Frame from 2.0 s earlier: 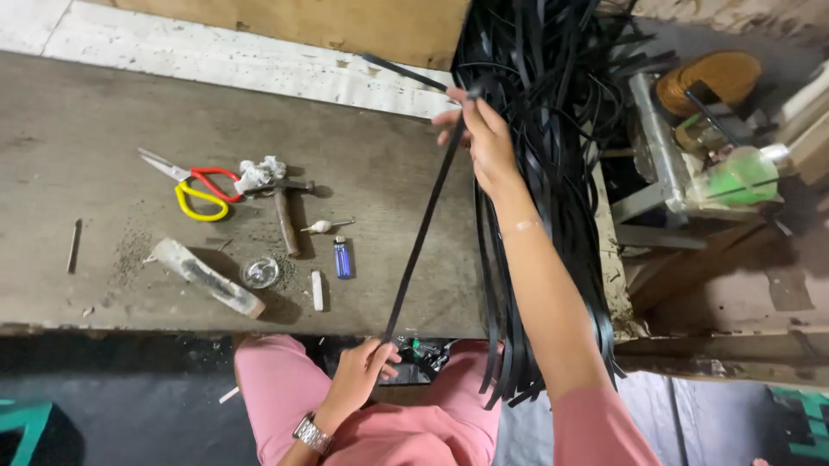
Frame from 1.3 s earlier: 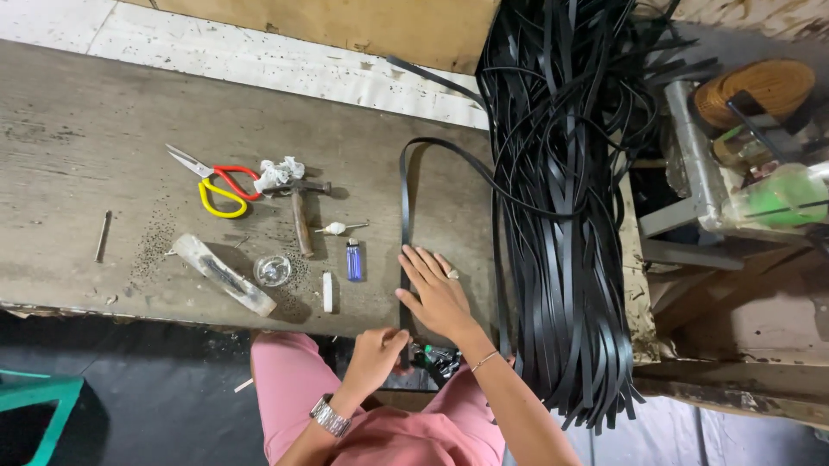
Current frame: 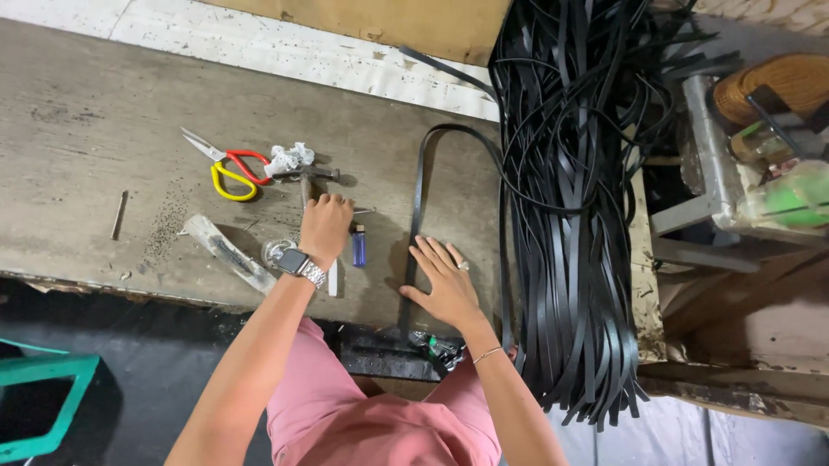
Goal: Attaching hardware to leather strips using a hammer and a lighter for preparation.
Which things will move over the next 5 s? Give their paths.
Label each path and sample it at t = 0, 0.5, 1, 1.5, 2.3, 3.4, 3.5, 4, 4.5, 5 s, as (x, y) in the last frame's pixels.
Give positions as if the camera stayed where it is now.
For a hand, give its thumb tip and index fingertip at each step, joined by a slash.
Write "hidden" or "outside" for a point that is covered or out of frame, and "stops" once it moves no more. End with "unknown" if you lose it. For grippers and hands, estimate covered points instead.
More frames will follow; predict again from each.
metal hole punch with white wrapping: (358, 210) (391, 270) (390, 258) (385, 257) (397, 256) (396, 256) (395, 256) (398, 257) (400, 259) (404, 262)
left hand: (337, 219)/(342, 208) (378, 275)/(396, 260) (394, 259)/(396, 255) (390, 255)/(387, 248) (398, 254)/(401, 241) (398, 255)/(402, 245) (400, 255)/(402, 245) (398, 256)/(402, 246) (398, 260)/(405, 250) (404, 263)/(402, 250)
right hand: (398, 292)/(411, 246) (399, 292)/(408, 247) (394, 298)/(406, 248) (396, 303)/(404, 251) (394, 306)/(402, 254) (392, 305)/(401, 252) (391, 305)/(401, 252) (393, 305)/(401, 252) (414, 278)/(403, 253) (414, 278)/(407, 259)

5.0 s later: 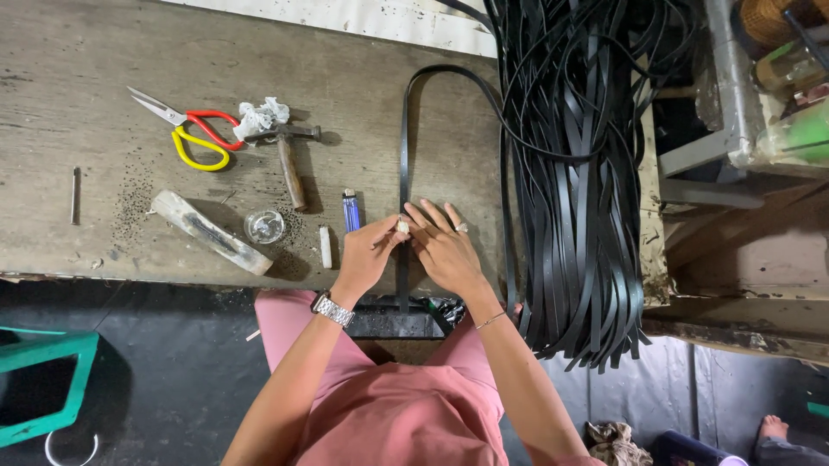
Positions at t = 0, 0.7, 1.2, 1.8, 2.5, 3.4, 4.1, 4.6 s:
metal hole punch with white wrapping: (403, 228) (403, 234) (425, 239) (410, 243) (407, 235) stops
wooden-handled hammer: (289, 162) (289, 162) (299, 151) (393, 161) (467, 246) (440, 238) (465, 249) (476, 212)
left hand: (403, 230)/(400, 214) (408, 239)/(410, 226) (396, 242)/(385, 243) (413, 252)/(415, 240) (410, 242)/(412, 226) stops
right hand: (415, 244)/(407, 222) (445, 207)/(438, 188) (291, 187)/(314, 164) (403, 183)/(416, 162) (466, 269)/(478, 260) (442, 267)/(453, 245) (454, 273)/(462, 257) (473, 232)/(490, 215)

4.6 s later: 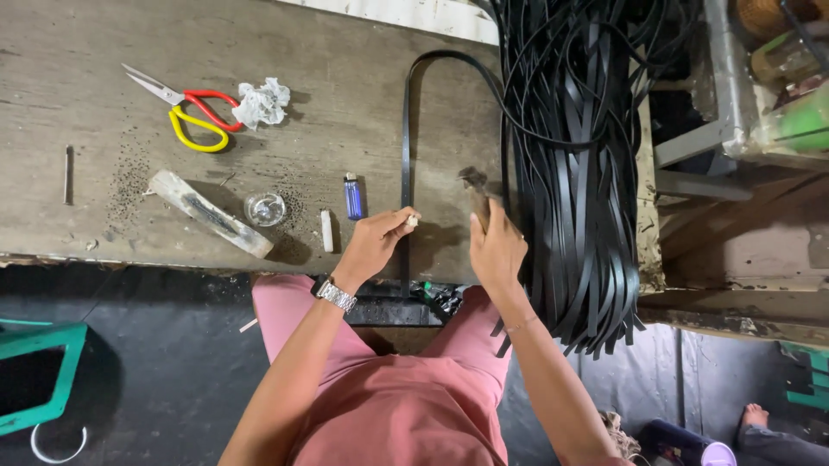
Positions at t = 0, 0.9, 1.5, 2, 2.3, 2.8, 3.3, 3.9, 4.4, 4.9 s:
metal hole punch with white wrapping: (411, 221) (392, 208) (405, 219) (410, 232) (411, 234) (413, 235) (411, 233) (392, 213) (400, 222) (408, 234)
wooden-handled hammer: (478, 198) (461, 200) (461, 200) (457, 196) (472, 197) (470, 235) (472, 192) (475, 201) stops
left hand: (412, 225)/(419, 212) (390, 209)/(391, 193) (412, 224)/(409, 207) (411, 233)/(417, 223) (413, 237)/(417, 222) (414, 238)/(419, 224) (413, 234)/(419, 221) (399, 214)/(391, 199) (410, 226)/(404, 207) (413, 236)/(415, 218)
right hand: (474, 219)/(491, 202) (402, 253)/(408, 219) (398, 252)/(410, 219) (447, 220)/(473, 201) (470, 217)/(485, 217) (468, 261)/(472, 260) (469, 212)/(486, 199) (395, 262)/(406, 223) stops

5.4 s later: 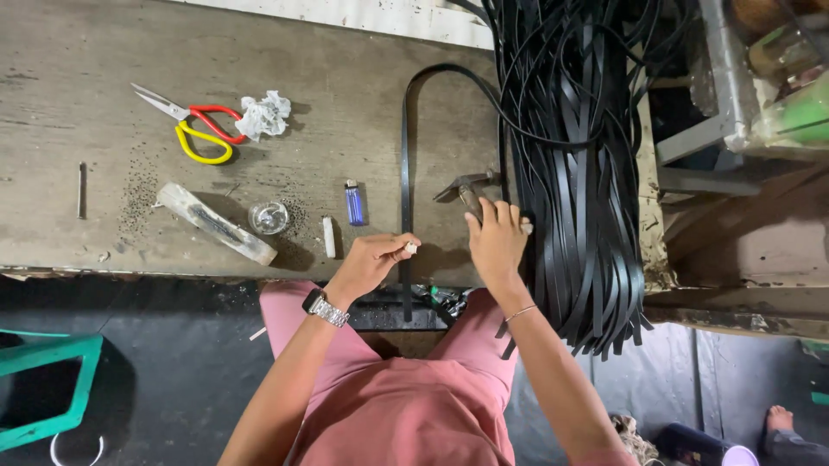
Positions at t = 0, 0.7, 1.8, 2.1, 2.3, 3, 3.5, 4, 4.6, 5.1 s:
metal hole punch with white wrapping: (411, 249) (413, 247) (383, 218) (386, 224) (388, 225) (339, 227) (326, 272) (350, 272) (399, 226) (401, 230)
wooden-handled hammer: (470, 199) (449, 243) (470, 207) stops
left hand: (410, 250)/(418, 240) (412, 250)/(418, 238) (377, 220)/(381, 203) (382, 223)/(390, 210) (383, 223)/(390, 210) (327, 227)/(328, 208) (318, 272)/(319, 254) (348, 273)/(349, 259) (403, 228)/(403, 210) (405, 234)/(406, 218)
right hand: (464, 217)/(482, 199) (442, 268)/(456, 250) (404, 263)/(406, 231) (402, 269)/(403, 237) (401, 275)/(404, 236) (403, 275)/(416, 244) (404, 276)/(418, 251) (405, 277)/(414, 244) (396, 278)/(405, 237) (398, 278)/(405, 236)

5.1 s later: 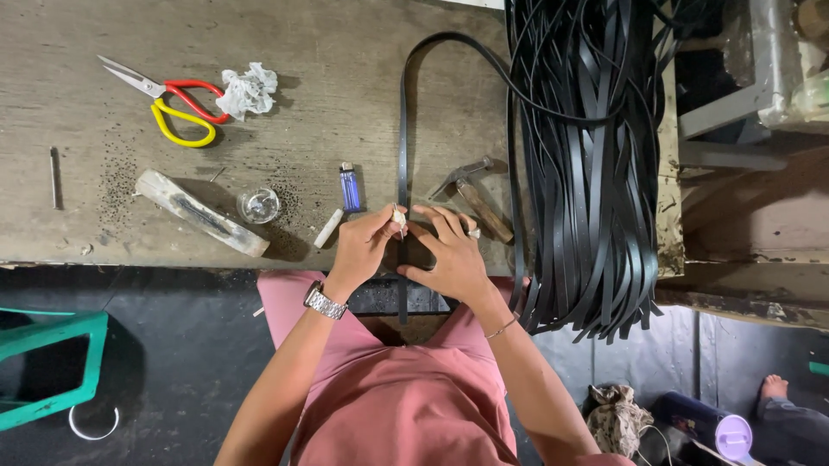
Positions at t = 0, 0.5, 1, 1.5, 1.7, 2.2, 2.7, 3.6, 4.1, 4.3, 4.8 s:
metal hole punch with white wrapping: (399, 219) (403, 224) (408, 231) (409, 233) (412, 234) (409, 233) (408, 230) (395, 214) (400, 220) (403, 224) (404, 227)
wooden-handled hammer: (474, 198) (474, 198) (473, 196) (460, 231) (430, 243) (459, 216) (476, 194) (476, 194) (476, 194) (476, 194) (460, 219)
left hand: (403, 223)/(404, 206) (407, 225)/(409, 211) (402, 230)/(414, 219) (399, 234)/(416, 224) (402, 235)/(416, 235) (400, 233)/(418, 222) (404, 231)/(417, 218) (397, 214)/(400, 203) (399, 218)/(410, 213) (397, 220)/(412, 218) (399, 225)/(416, 223)
right hand: (396, 269)/(404, 225) (396, 270)/(408, 228) (464, 213)/(491, 188) (465, 250)/(474, 247) (441, 263)/(459, 253) (464, 231)/(477, 229) (397, 250)/(410, 222) (390, 260)/(400, 216) (392, 259)/(404, 217) (447, 219)/(454, 190) (461, 231)/(471, 219)

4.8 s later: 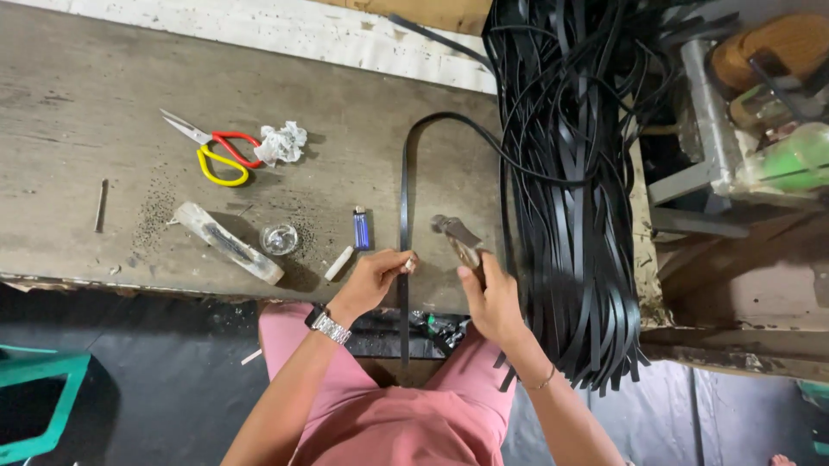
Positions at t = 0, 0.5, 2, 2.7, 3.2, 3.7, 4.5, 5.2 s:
metal hole punch with white wrapping: (409, 265) (408, 267) (397, 252) (406, 264) (409, 271) (410, 269) (411, 271) (387, 245)
wooden-handled hammer: (464, 249) (436, 260) (474, 227) (474, 227) (474, 227) (466, 245) stops
left hand: (404, 263)/(420, 261) (403, 264)/(413, 272) (399, 253)/(400, 241) (408, 263)/(412, 259) (405, 270)/(415, 266) (403, 269)/(415, 264) (405, 271)/(417, 264) (382, 243)/(387, 230)
right hand: (460, 268)/(468, 260) (437, 298)/(446, 277) (400, 287)/(406, 258) (401, 290)/(410, 257) (449, 255)/(463, 234) (460, 266)/(466, 262) (468, 263)/(486, 252) (397, 288)/(401, 253)

